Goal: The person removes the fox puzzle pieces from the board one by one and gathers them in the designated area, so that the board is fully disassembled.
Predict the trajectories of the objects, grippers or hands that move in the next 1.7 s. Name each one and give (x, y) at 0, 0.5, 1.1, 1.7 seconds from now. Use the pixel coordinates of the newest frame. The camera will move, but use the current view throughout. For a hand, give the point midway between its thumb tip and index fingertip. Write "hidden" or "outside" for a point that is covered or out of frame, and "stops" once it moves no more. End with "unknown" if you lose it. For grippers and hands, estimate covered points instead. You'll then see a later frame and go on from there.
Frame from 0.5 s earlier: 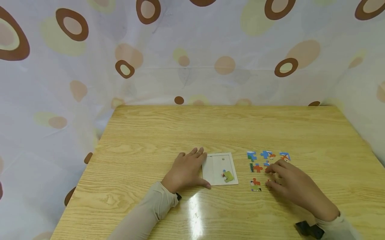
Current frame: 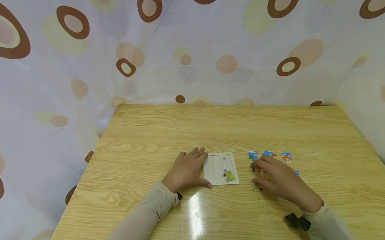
right hand: (253, 174) (235, 171) (228, 174) (230, 176)

